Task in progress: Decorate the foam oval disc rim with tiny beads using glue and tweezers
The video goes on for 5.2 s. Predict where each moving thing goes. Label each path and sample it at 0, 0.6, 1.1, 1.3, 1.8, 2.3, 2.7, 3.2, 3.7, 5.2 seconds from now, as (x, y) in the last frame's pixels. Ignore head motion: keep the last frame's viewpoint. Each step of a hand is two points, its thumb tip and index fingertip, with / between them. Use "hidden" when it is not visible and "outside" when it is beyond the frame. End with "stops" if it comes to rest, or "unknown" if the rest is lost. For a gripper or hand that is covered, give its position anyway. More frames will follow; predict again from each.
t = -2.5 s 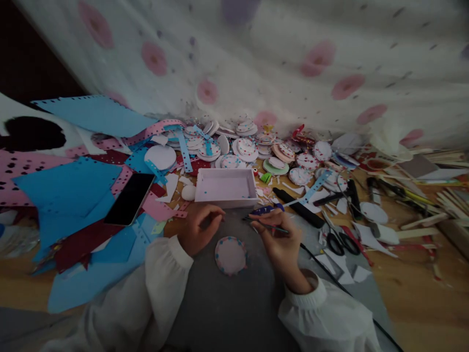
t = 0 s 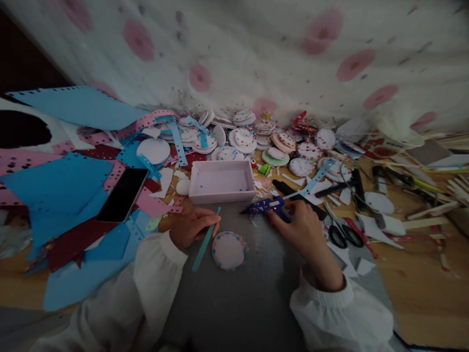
teal tweezers: hidden (206, 243) (206, 244) (206, 244) (206, 244) (214, 243) (248, 252) (293, 241) (279, 221) (262, 221)
foam disc with beaded rim: (229, 250) (229, 250) (229, 250) (229, 250) (229, 250) (229, 250) (229, 250) (229, 250) (231, 239) (229, 243)
right hand: (272, 212)/(285, 207) (269, 217)/(275, 202) (266, 219)/(270, 206) (266, 219)/(270, 206) (267, 218)/(272, 203) (271, 209)/(283, 200) (247, 255)/(237, 251) (275, 231)/(277, 232) (267, 219)/(272, 220) (254, 220)/(260, 222)

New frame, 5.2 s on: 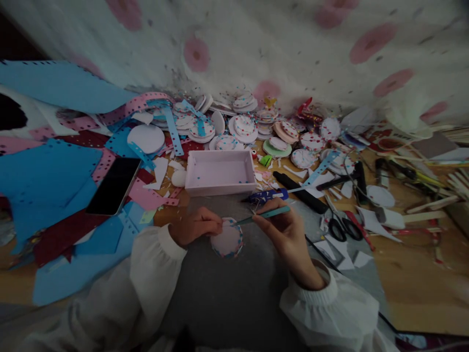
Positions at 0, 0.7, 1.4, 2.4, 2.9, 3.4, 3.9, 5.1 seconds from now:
teal tweezers: (262, 216) (262, 219) (261, 225) (263, 224) (302, 201) (301, 200) (268, 190) (252, 191)
left hand: (222, 231)/(206, 235) (222, 232)/(206, 235) (221, 232)/(207, 234) (221, 231)/(207, 235) (222, 226)/(211, 237) (210, 205)/(213, 199) (209, 207)/(212, 202) (209, 209)/(212, 203)
right hand: (254, 216)/(260, 217) (254, 219)/(259, 220) (250, 225)/(257, 229) (252, 224)/(259, 228) (293, 199)/(297, 200) (290, 197)/(297, 196) (261, 188)/(262, 188) (247, 190)/(245, 189)

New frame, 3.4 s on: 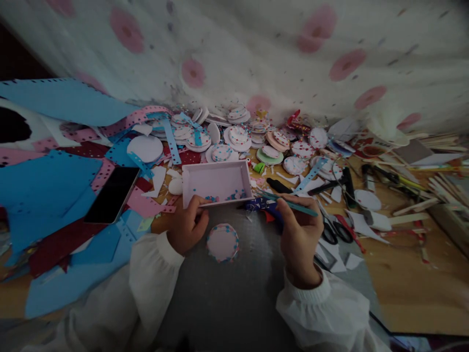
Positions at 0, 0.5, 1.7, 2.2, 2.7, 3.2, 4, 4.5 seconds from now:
teal tweezers: (291, 204) (261, 195) (247, 196) (265, 192) (267, 211) (256, 218) (259, 218) (276, 217)
left hand: (207, 211)/(210, 205) (206, 213)/(209, 208) (206, 215)/(209, 209) (206, 214)/(209, 208) (212, 215)/(216, 199) (218, 216)/(220, 215) (218, 215)/(222, 215) (216, 208)/(219, 217)
right hand: (281, 202)/(288, 200) (254, 194)/(256, 194) (242, 196)/(240, 195) (257, 190)/(261, 190) (258, 209)/(263, 209) (241, 217)/(244, 215) (244, 217)/(246, 216) (261, 211)/(263, 212)

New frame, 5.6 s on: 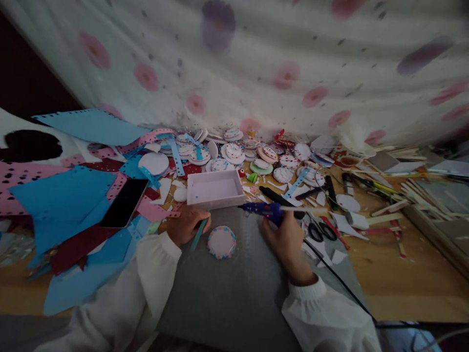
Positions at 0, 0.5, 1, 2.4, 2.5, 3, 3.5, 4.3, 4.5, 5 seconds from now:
teal tweezers: (199, 233) (206, 233) (210, 233) (208, 232) (208, 232) (211, 230) (209, 230) (221, 212) stops
blue hot glue gun: (265, 210) (265, 217) (256, 213) (255, 209) (255, 210) (250, 209) (257, 209) (264, 202) (261, 203) (259, 203)
left hand: (212, 213)/(202, 234) (213, 212)/(208, 234) (218, 216)/(213, 234) (216, 211)/(209, 233) (216, 211)/(208, 233) (212, 204)/(210, 227) (217, 216)/(202, 230) (224, 213)/(217, 221) (224, 214)/(223, 222) (225, 213)/(223, 226)
right hand: (266, 218)/(275, 209) (263, 224)/(271, 218) (255, 222)/(266, 216) (253, 220)/(265, 213) (254, 221)/(264, 214) (256, 212)/(257, 207) (258, 219)/(267, 213) (260, 215)/(273, 211) (256, 216)/(269, 211) (254, 217)/(268, 211)

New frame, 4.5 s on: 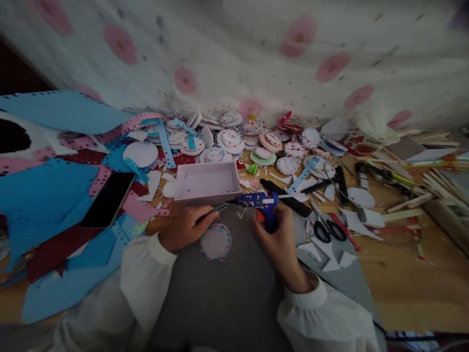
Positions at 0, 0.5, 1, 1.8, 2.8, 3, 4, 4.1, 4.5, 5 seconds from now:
teal tweezers: (211, 212) (211, 213) (202, 215) (206, 212) (201, 222) (201, 222) (207, 213) (208, 213) stops
blue hot glue gun: (259, 201) (257, 202) (264, 200) (275, 191) (234, 192) (233, 192) (261, 196) (262, 197) stops
left hand: (217, 215)/(216, 222) (217, 214)/(215, 227) (213, 215)/(205, 222) (212, 211)/(210, 227) (217, 221)/(215, 233) (217, 220)/(215, 232) (214, 213)/(211, 229) (215, 214)/(212, 229) (215, 215)/(216, 228) (214, 216)/(217, 228)
right hand: (254, 216)/(269, 210) (251, 217)/(268, 210) (258, 215)/(276, 208) (259, 210)/(270, 208) (235, 213)/(239, 202) (230, 213)/(237, 204) (254, 211)/(266, 200) (256, 211)/(269, 202) (261, 213)/(271, 207) (261, 213)/(271, 206)

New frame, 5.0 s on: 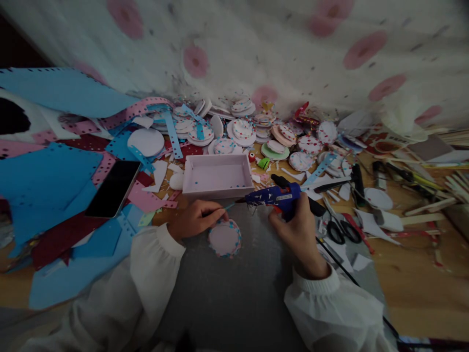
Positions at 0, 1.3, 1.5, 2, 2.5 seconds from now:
teal tweezers: (220, 210) (219, 210) (220, 208) (216, 199) (238, 216)
blue hot glue gun: (276, 197) (282, 194) (275, 199) (272, 207) (288, 210)
left hand: (225, 211)/(227, 223) (226, 211)/(226, 224) (226, 210)/(224, 224) (222, 201)/(219, 216) (249, 201)/(255, 215)
right hand: (274, 210)/(285, 203) (279, 207)/(291, 202) (275, 211)/(286, 208) (276, 214)/(276, 211) (242, 243)/(229, 250)

